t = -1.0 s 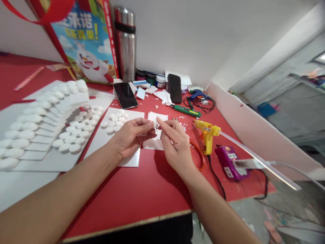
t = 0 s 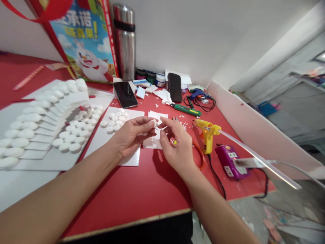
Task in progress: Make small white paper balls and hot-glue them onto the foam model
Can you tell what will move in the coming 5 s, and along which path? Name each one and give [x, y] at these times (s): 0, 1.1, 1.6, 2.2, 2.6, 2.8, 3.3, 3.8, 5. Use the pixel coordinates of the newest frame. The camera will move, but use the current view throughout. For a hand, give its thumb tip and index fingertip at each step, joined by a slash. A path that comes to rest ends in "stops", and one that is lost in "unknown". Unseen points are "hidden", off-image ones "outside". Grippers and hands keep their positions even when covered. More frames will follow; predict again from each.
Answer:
left hand: [158, 123]/[155, 122] [159, 126]/[153, 123] [160, 127]/[155, 124] [158, 125]/[154, 122] [157, 123]/[153, 121] [156, 121]/[153, 120] [158, 124]/[154, 122] [161, 133]/[162, 119] [160, 125]/[158, 120]
right hand: [163, 133]/[158, 120] [166, 124]/[170, 134] [176, 117]/[175, 131] [165, 129]/[166, 126] [164, 132]/[163, 128] [166, 129]/[170, 122] [165, 130]/[168, 124] [166, 123]/[169, 126] [182, 150]/[187, 145]

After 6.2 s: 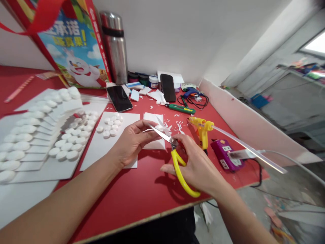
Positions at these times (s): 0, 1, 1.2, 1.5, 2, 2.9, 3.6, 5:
scissors with yellow and red handles: [175, 148] [174, 149] [174, 149] [173, 149] [173, 149] [174, 150] [184, 151] [181, 152]
right hand: [162, 166]/[172, 140] [161, 160]/[172, 143] [163, 157]/[171, 139] [165, 155]/[171, 138] [158, 157]/[170, 139] [163, 154]/[170, 146] [169, 163]/[180, 140] [169, 161]/[178, 144]

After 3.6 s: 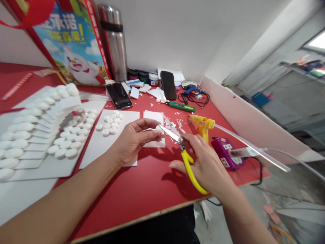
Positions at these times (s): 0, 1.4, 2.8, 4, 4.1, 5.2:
small white paper ball: [159, 129] [159, 128] [155, 123] [156, 124] [155, 125] [153, 123]
scissors with yellow and red handles: [184, 148] [181, 150] [177, 139] stops
left hand: [161, 133]/[158, 125] [161, 132]/[158, 128] [155, 127]/[157, 119] [158, 128]/[161, 122] [156, 128]/[159, 123] [156, 124]/[157, 124]
right hand: [170, 161]/[180, 138] [169, 159]/[178, 142] [155, 124]/[159, 125] [154, 122]/[160, 125] [154, 122]/[158, 126] [154, 124]/[156, 124]

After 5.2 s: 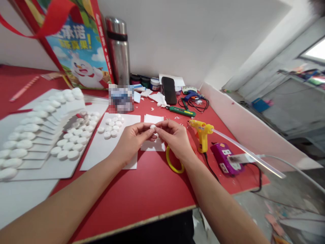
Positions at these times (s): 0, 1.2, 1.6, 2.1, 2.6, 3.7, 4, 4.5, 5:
left hand: [156, 128]/[157, 128] [158, 132]/[155, 129] [158, 133]/[156, 129] stops
right hand: [154, 128]/[156, 128] [155, 126]/[157, 130] [157, 122]/[158, 132] [159, 123]/[159, 132] [165, 121]/[163, 124] [163, 123]/[165, 126] [162, 124]/[164, 124] [161, 125]/[165, 122] [166, 119]/[167, 126]

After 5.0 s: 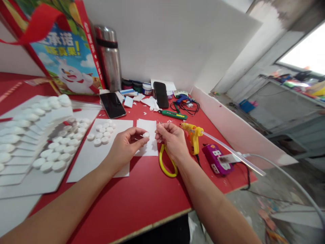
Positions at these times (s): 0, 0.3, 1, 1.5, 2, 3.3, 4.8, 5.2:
left hand: [152, 139]/[147, 135] [152, 139]/[147, 135] [152, 139]/[147, 135] [151, 138]/[147, 135] [151, 140]/[146, 135] [151, 140]/[147, 134] [141, 131]/[143, 127] [143, 133]/[142, 126]
right hand: [157, 124]/[159, 131] [159, 123]/[164, 132] [164, 118]/[164, 134] [160, 125]/[155, 120] [158, 127]/[155, 121] [158, 127]/[161, 129] [172, 154]/[172, 141] [159, 161]/[170, 143]

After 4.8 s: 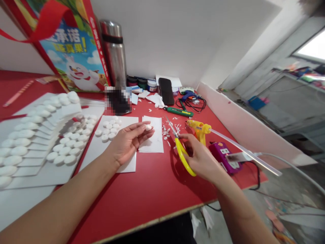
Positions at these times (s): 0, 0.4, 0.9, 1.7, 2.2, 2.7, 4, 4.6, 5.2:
small white paper ball: [149, 127] [150, 126] [153, 129] [152, 131] [155, 131] [153, 130] [153, 131] [148, 129] [149, 128]
scissors with yellow and red handles: [178, 141] [177, 145] [172, 147] [171, 148] [178, 149] [171, 148] [181, 140] [175, 144] [175, 144]
left hand: [147, 128]/[149, 124] [149, 130]/[148, 123] [153, 133]/[152, 127] [154, 133]/[154, 130] [154, 133]/[154, 128] [155, 135]/[153, 129] [154, 133]/[152, 126] [152, 132]/[150, 123] [151, 129]/[150, 126]
right hand: [178, 151]/[178, 138] [165, 158]/[177, 139] [160, 160]/[171, 141] [162, 158]/[170, 141] [168, 154]/[175, 144] [160, 158]/[169, 142] [180, 145]/[183, 143] [149, 129]/[151, 130] [151, 128]/[153, 128]

